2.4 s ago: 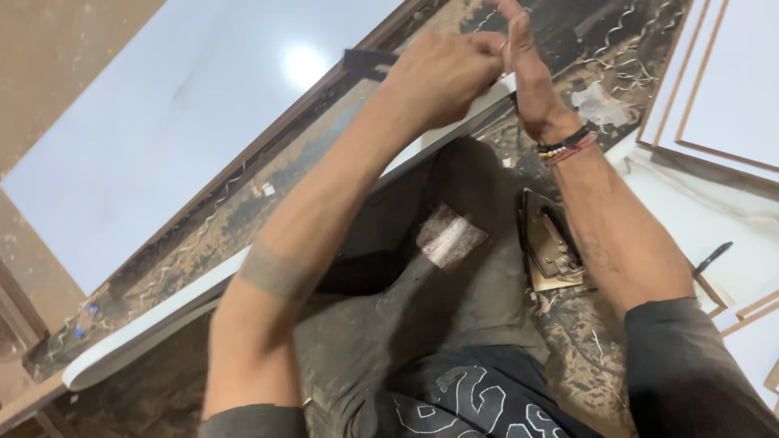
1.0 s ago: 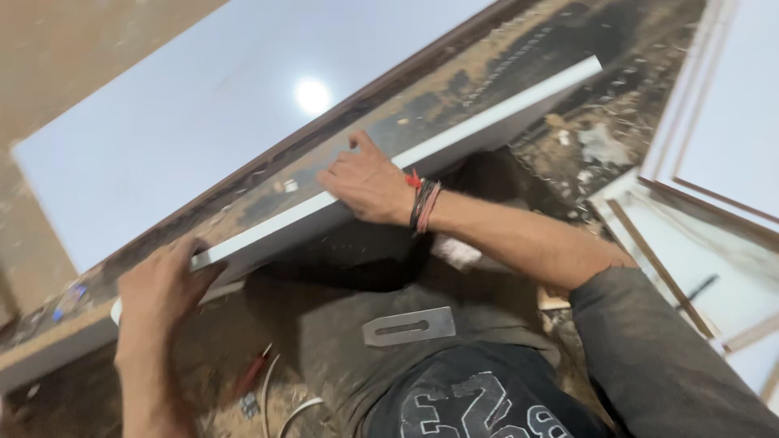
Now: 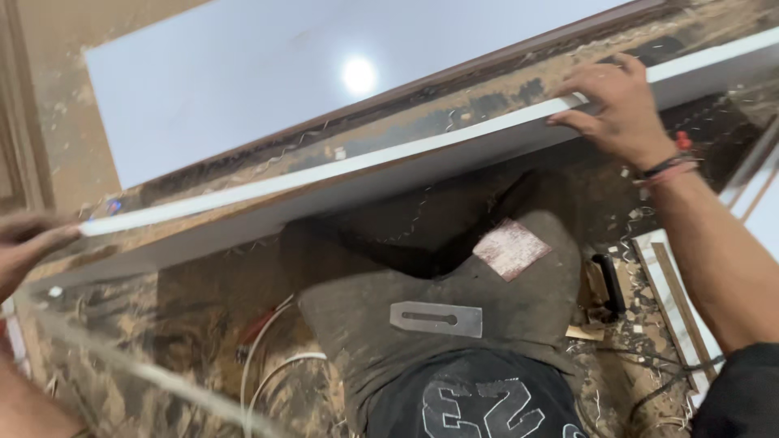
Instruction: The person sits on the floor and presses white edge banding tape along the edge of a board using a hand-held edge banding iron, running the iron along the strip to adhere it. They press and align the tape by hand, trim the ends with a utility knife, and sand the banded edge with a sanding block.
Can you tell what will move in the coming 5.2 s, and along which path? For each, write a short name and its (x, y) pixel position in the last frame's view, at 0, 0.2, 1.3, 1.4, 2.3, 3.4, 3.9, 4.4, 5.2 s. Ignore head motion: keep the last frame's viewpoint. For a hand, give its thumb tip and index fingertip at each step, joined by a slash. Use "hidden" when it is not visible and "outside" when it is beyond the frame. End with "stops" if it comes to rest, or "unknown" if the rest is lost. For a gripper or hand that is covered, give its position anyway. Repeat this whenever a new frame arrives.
long white laminated board: (377, 180) (411, 167) (450, 147) (447, 151) (408, 178) (411, 183) (326, 212) (405, 190) (340, 198)
white edge banding strip: (329, 170) (374, 159) (470, 113) (458, 126) (413, 158) (394, 171) (307, 201) (382, 183) (331, 184)
metal iron with black handle: (599, 290) (599, 290) (652, 246) (687, 209) (472, 138) (662, 97) (354, 188) (516, 136) (399, 160)
right hand: (549, 123)/(559, 100) (541, 119)/(551, 96) (669, 225)/(671, 218) (710, 192)/(713, 185) (456, 84)/(471, 84) (684, 34)/(686, 43) (327, 156)/(337, 138) (506, 93)/(509, 68) (398, 117)/(400, 94)

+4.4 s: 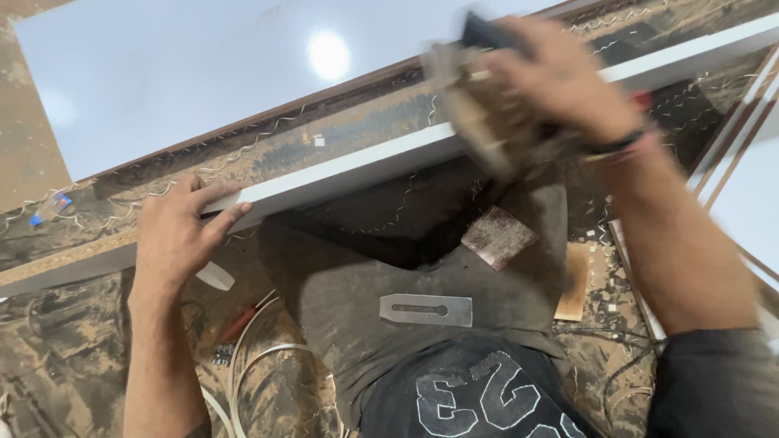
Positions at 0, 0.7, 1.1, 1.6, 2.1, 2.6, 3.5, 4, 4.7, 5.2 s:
long white laminated board: (377, 167) (309, 175) (320, 184) (322, 185) (352, 160) (354, 169) (373, 156) (399, 149) (392, 152) (350, 169)
white edge banding strip: (353, 159) (298, 160) (200, 194) (202, 193) (336, 152) (327, 160) (367, 139) (375, 139) (373, 137) (326, 165)
metal iron with black handle: (493, 100) (364, 129) (213, 184) (219, 184) (204, 193) (562, 81) (219, 192) (612, 86) (580, 269) (578, 267)
left hand: (247, 206)/(233, 188) (251, 188)/(238, 170) (184, 212)/(170, 190) (181, 212)/(167, 194) (169, 223)/(158, 204) (166, 228)/(156, 212) (169, 220)/(157, 201) (153, 227)/(138, 210) (132, 226)/(121, 214) (157, 233)/(145, 218)
right hand: (480, 58)/(483, 33) (368, 83)/(370, 59) (188, 137)/(196, 112) (205, 139)/(213, 111) (187, 164)/(196, 131) (590, 36)/(595, 32) (194, 162)/(209, 135) (619, 39)/(623, 24) (583, 227)/(590, 219) (433, 90)/(424, 72)

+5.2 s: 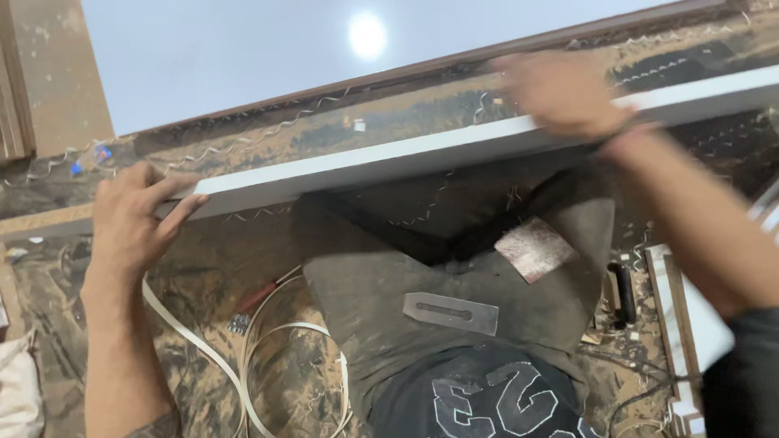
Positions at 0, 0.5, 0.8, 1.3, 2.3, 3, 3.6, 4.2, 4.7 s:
long white laminated board: (396, 161) (402, 158) (389, 157) (389, 164) (463, 149) (446, 158) (464, 150) (481, 114) (530, 95)
white edge banding strip: (371, 153) (273, 171) (361, 146) (363, 160) (438, 146) (422, 151) (438, 146) (489, 85) (477, 86)
left hand: (201, 200)/(191, 184) (216, 195)/(205, 177) (224, 185)/(213, 158) (524, 95)/(503, 58) (257, 126)/(243, 89) (630, 122)/(653, 87) (239, 205)/(207, 188) (414, 142)/(393, 125) (391, 127)/(386, 109)
right hand: (496, 90)/(489, 69) (281, 143)/(266, 136) (643, 69)/(641, 51) (638, 118)/(652, 67) (322, 128)/(328, 130) (669, 69)/(653, 51) (586, 138)/(581, 103) (575, 83)/(581, 30) (572, 78)/(585, 39)

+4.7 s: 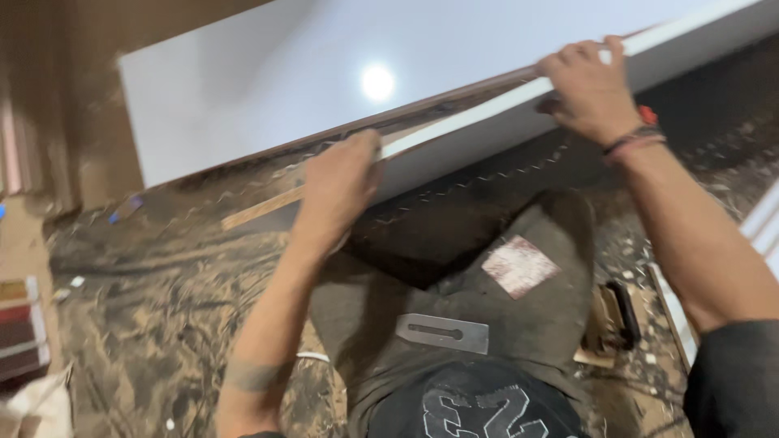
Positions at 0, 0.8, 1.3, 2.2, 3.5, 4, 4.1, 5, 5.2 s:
long white laminated board: (499, 128) (438, 145) (496, 119) (484, 129) (421, 143) (418, 150) (391, 163) (315, 224) (315, 224)
white edge banding strip: (450, 124) (392, 144) (442, 119) (439, 120) (402, 132) (318, 175) (297, 184) (235, 209) (241, 204)
metal iron with black handle: (612, 319) (612, 319) (612, 319) (638, 65) (575, 60) (350, 146) (316, 159) (218, 214) (215, 221)
left hand: (373, 165)/(367, 150) (315, 197)/(302, 167) (366, 163)/(359, 153) (366, 158)/(356, 157) (319, 175)/(307, 176) (301, 190)/(283, 189) (287, 198)/(269, 198) (236, 207)/(241, 207) (244, 205)/(248, 204)
right hand: (543, 109)/(548, 75) (492, 123)/(507, 71) (635, 246)/(649, 246) outside/(669, 1) outside/(601, 11) (354, 89)/(364, 69) (314, 108)/(330, 89) (212, 148)/(226, 131) (222, 152)/(224, 130)

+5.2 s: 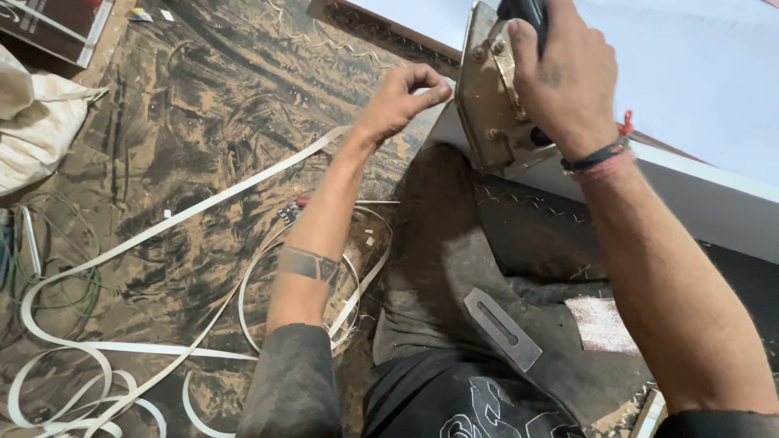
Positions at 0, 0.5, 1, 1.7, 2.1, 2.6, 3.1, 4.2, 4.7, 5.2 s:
long white laminated board: (657, 189) (657, 189) (657, 189) (657, 189) (690, 175) (677, 173) (679, 183) (722, 212) (723, 203) (680, 186)
white edge banding strip: (444, 85) (453, 84) (445, 69) (515, 121) (628, 146) (637, 146) (669, 158) (732, 186) (762, 196) (679, 165)
metal iron with black handle: (502, 95) (507, 91) (506, 88) (596, 120) (778, 187) (750, 173) (520, 101) (680, 371) (616, 401) (616, 401)
left hand: (454, 89)/(449, 91) (459, 85)/(451, 89) (455, 69)/(443, 65) (450, 111)/(457, 73) (466, 106)/(466, 87) (493, 99)/(498, 74) (429, 98)/(438, 61) (474, 117)/(484, 102) (748, 232)/outside (507, 116)/(503, 52)
right hand: (521, 29)/(538, 8) (531, 29)/(551, 10) (529, 26)/(552, 14) (623, 68)/(645, 69) outside outside (521, 50)/(545, 39) (693, 362)/(695, 361) (752, 330)/(763, 331) (776, 163)/(751, 182)

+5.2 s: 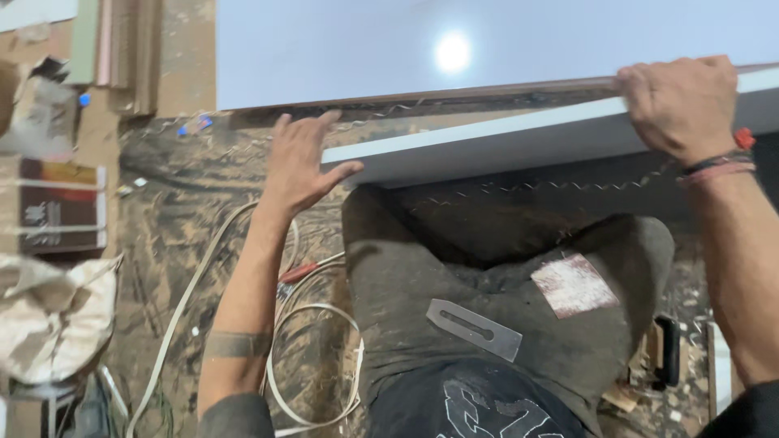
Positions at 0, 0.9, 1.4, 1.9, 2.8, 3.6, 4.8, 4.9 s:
long white laminated board: (536, 140) (528, 141) (546, 132) (527, 154) (544, 162) (526, 183) (552, 187) (551, 187)
white edge banding strip: (523, 123) (527, 126) (547, 120) (527, 143) (551, 150) (536, 178) (560, 178) (559, 179)
left hand: (354, 159)/(326, 111) (463, 111)/(443, 67) (236, 136)/(283, 105) (441, 178)/(426, 118) (330, 175)/(332, 117) (538, 207)/(551, 142) (526, 193)/(532, 163) (525, 193)/(532, 166)
right hand: (625, 71)/(628, 92) (637, 78)/(642, 102) (369, 150)/(366, 99) (589, 161)/(580, 97) (431, 167)/(427, 137) (527, 300)/(538, 275) outside outside

